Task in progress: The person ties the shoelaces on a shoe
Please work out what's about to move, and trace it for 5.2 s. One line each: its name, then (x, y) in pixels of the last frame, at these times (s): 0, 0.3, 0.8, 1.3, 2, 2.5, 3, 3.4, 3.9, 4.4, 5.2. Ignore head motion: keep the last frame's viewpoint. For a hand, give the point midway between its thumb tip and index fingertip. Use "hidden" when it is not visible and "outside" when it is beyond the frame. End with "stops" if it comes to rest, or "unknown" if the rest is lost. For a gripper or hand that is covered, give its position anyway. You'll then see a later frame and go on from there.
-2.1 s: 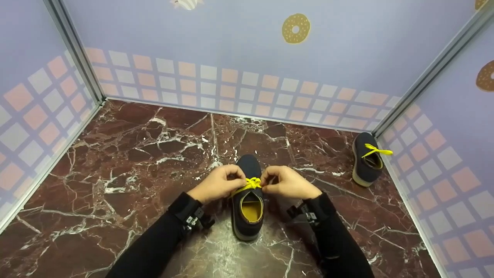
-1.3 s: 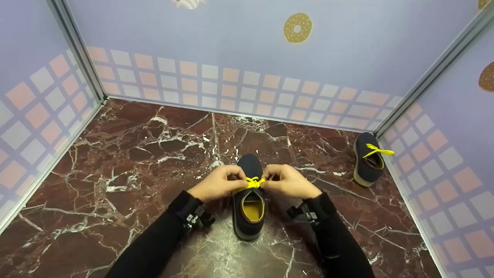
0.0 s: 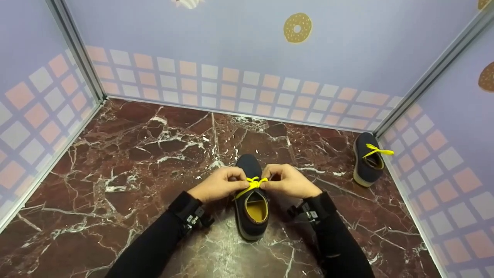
right hand: (259, 183) (261, 184) (262, 180) (262, 179) (262, 178) (262, 180) (269, 179) stops

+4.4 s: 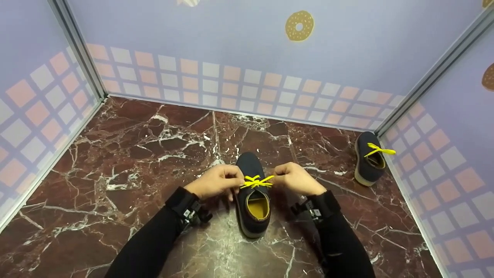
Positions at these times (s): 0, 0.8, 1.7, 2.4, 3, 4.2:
dark sneaker with yellow laces: (252, 195) (253, 195) (253, 194) (253, 194) (252, 193) (278, 171)
left hand: (241, 181) (240, 181) (241, 169) (239, 192) (242, 199) (269, 167)
right hand: (273, 180) (271, 180) (276, 180) (267, 192) (266, 197) (290, 170)

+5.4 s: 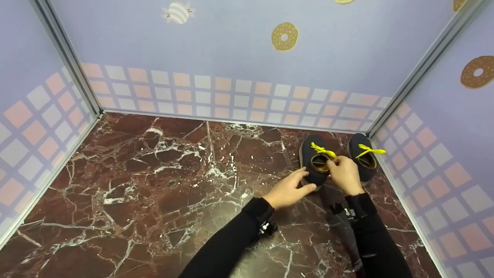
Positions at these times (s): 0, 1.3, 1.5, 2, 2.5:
dark sneaker with yellow laces: (316, 160) (327, 153) stops
left hand: (308, 175) (319, 171) (319, 171) (321, 170) (313, 165)
right hand: (327, 161) (338, 156) (338, 156) (339, 155) (337, 151)

